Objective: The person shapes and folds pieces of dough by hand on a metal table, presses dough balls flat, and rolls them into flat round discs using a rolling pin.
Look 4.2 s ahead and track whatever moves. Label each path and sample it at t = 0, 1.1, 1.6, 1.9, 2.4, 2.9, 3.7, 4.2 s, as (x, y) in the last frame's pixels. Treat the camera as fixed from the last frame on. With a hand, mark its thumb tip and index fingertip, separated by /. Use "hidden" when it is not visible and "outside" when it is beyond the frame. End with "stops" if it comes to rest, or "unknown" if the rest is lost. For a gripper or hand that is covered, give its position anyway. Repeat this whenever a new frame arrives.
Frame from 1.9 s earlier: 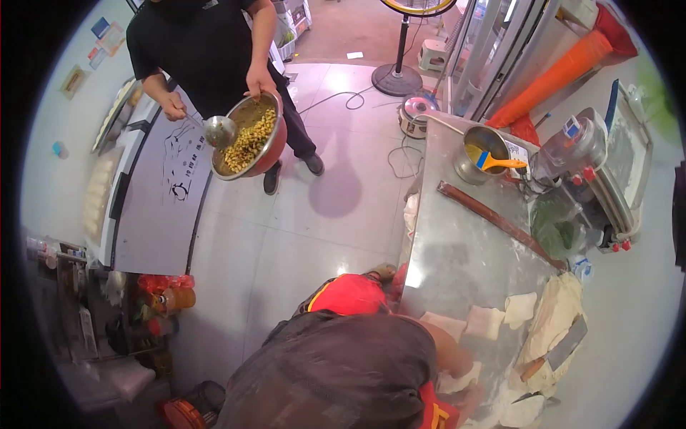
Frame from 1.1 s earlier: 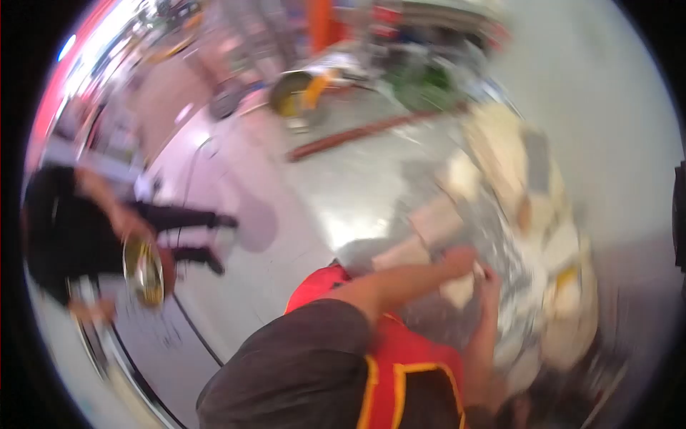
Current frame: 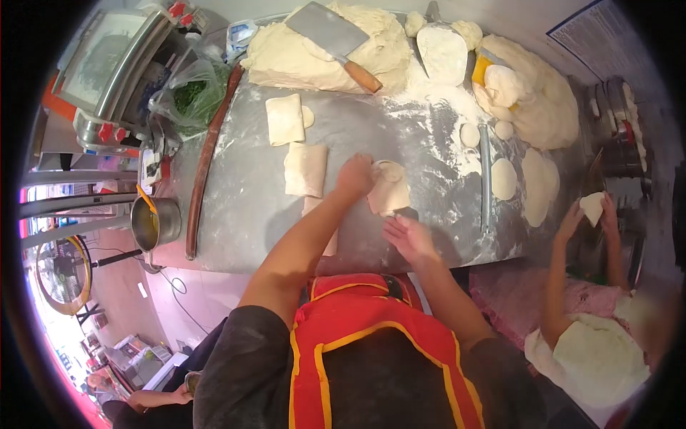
folded dough piece: (389, 188) (386, 166) (385, 173) (407, 165) (393, 154) (393, 156) (387, 160) (388, 179)
left hand: (380, 171)/(370, 161) (381, 186)/(382, 161) (374, 157)/(367, 150) (400, 179)/(399, 161) (413, 164)/(410, 138) (415, 164)/(412, 137) (374, 155)/(368, 146) (389, 169)/(385, 158)
right hand: (398, 215)/(394, 213) (388, 188)/(389, 163) (414, 195)/(414, 189) (424, 177)/(404, 171) (436, 157)/(417, 160) (427, 160)/(406, 169) (398, 151)/(401, 137) (389, 160)/(397, 156)

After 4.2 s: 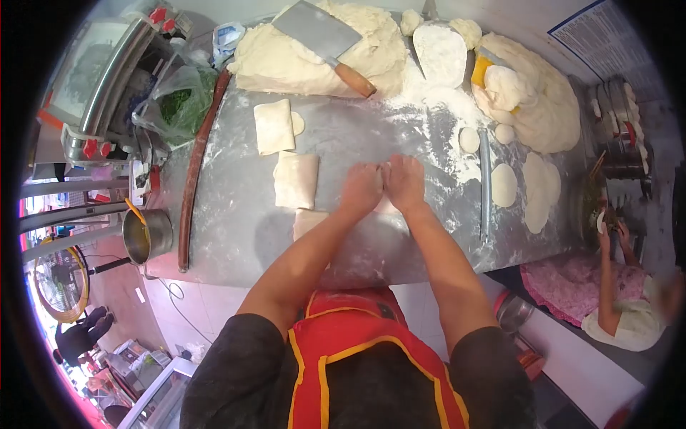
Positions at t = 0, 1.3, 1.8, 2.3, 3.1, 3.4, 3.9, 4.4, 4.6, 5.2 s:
folded dough piece: (383, 189) (366, 118) stops
folded dough piece: (296, 180) (298, 180) (372, 180) (399, 191) (388, 210) (388, 211) (390, 212) (377, 230) (378, 198) (389, 207)
left hand: (384, 179)/(379, 166) (295, 172)/(285, 172) (369, 176)/(373, 164) (396, 191)/(397, 177) (361, 211)/(367, 199) (383, 194)/(381, 186) (383, 227)/(386, 199) (362, 243)/(362, 239) (357, 225)/(358, 220) (360, 237)/(355, 222)
right hand: (383, 168)/(392, 164) (394, 184)/(415, 162) (412, 180)/(405, 173) (409, 196)/(413, 181) (420, 213)/(418, 203) (397, 195)/(398, 185) (387, 229)/(393, 205) (359, 218)/(354, 202) (387, 184)/(396, 177) (388, 170)/(397, 155)

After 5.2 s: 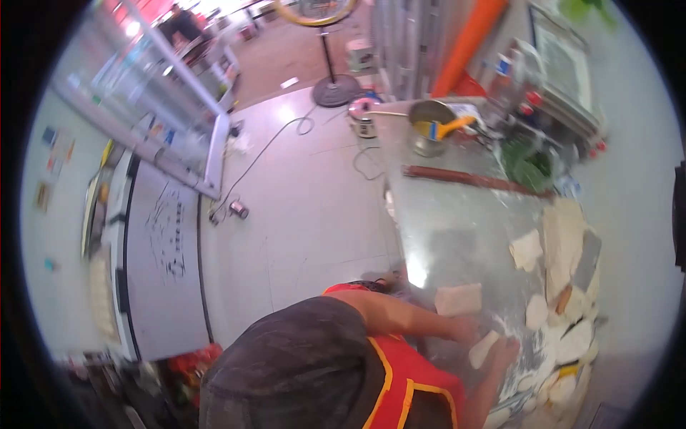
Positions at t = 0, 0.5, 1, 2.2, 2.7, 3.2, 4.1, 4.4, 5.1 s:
folded dough piece: (485, 349) (483, 346) hidden (485, 350) (492, 353) (488, 359) (512, 348) (509, 346) (505, 344)
left hand: (474, 338)/(477, 330) (467, 321)/(467, 317) (449, 308)/(451, 304) (495, 336)/(493, 334) (473, 359)/(484, 356) (491, 356)/(494, 346) (508, 359)/(523, 349) (506, 358)/(524, 348) (502, 335)/(506, 325)
right hand: (502, 338)/(511, 341) (500, 346)/(507, 350) (494, 334)/(500, 338) (499, 343)/(501, 341) (480, 365)/(494, 358) (484, 375)/(475, 363) (519, 373)/(506, 362) (526, 360)/(514, 352) (509, 354)/(513, 353)

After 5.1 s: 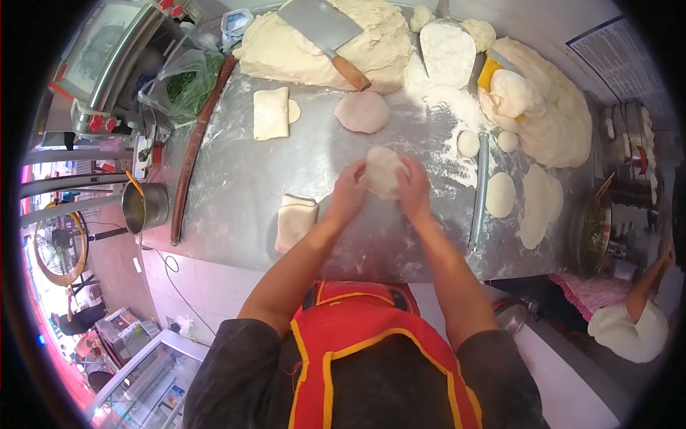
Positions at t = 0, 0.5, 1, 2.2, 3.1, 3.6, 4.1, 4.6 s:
folded dough piece: (383, 173) (389, 195) (395, 197) (399, 198) (390, 194) (392, 196) (336, 162) (256, 123)
folded dough piece: (271, 114) (271, 114) (271, 114) (271, 114) (271, 114) (274, 113) (256, 132) (245, 171)
left hand: (366, 176)/(360, 161) (390, 191)/(380, 178) (374, 199)/(370, 188) (389, 209)/(395, 205) (390, 195)/(390, 168) (262, 110)/(249, 115) (243, 126)/(249, 122) (229, 167)/(242, 160)
right hand: (398, 172)/(403, 162) (389, 172)/(399, 166) (405, 181)/(414, 164) (400, 188)/(400, 169) (388, 190)/(398, 165) (394, 189)/(404, 181) (332, 149)/(340, 142) (406, 142)/(425, 123)

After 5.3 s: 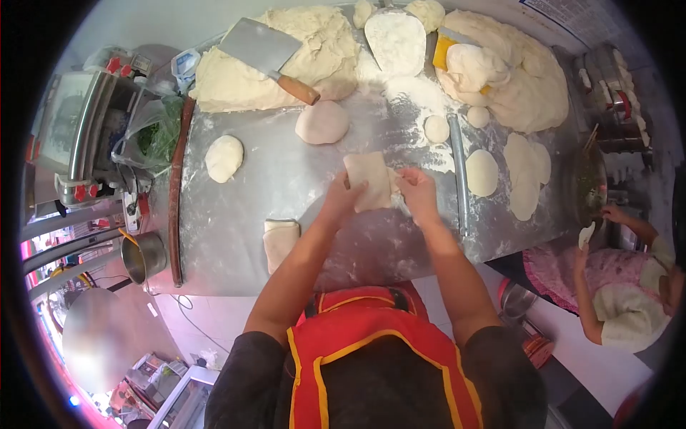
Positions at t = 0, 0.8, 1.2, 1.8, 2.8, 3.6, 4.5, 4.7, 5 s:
folded dough piece: (369, 180) (362, 179) (363, 177) (368, 189) (334, 212) (374, 201) (384, 190) (360, 193) (364, 193)
left hand: (366, 179)/(362, 167) (368, 180)/(363, 153) (366, 207)/(362, 179) (360, 173)/(355, 156) (297, 212)/(287, 202) (365, 198)/(362, 178) (372, 207)/(372, 185) (363, 214)/(366, 190) (379, 198)/(380, 170)
right hand: (399, 177)/(395, 173) (359, 179)/(365, 149) (359, 212)/(366, 180) (372, 171)/(372, 159) (314, 207)/(315, 195) (388, 199)/(385, 182) (411, 196)/(386, 200) (425, 197)/(401, 201) (395, 192)/(376, 198)

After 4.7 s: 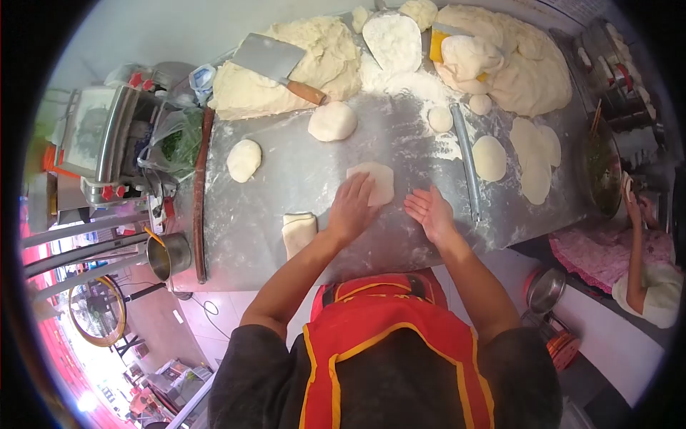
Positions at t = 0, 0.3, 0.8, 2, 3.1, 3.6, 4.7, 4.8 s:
folded dough piece: (371, 183) (375, 185) (374, 182) (383, 195) (320, 174) (283, 170) stops
folded dough piece: (299, 234) (299, 234) (299, 234) (299, 234) (303, 239) (300, 239) (385, 178) (381, 191)
left hand: (374, 201)/(374, 178) (389, 187)/(387, 160) (391, 184)/(386, 157) (370, 187)/(362, 177) (299, 243)/(289, 245) (298, 239)/(300, 237) (377, 190)/(368, 164) (373, 199)/(362, 173)
right hand: (433, 184)/(412, 190) (405, 181)/(388, 189) (402, 149)/(388, 163) (380, 190)/(384, 176) (314, 192)/(302, 174) (364, 112)/(368, 90) (399, 189)/(402, 169) (401, 195)/(405, 175)

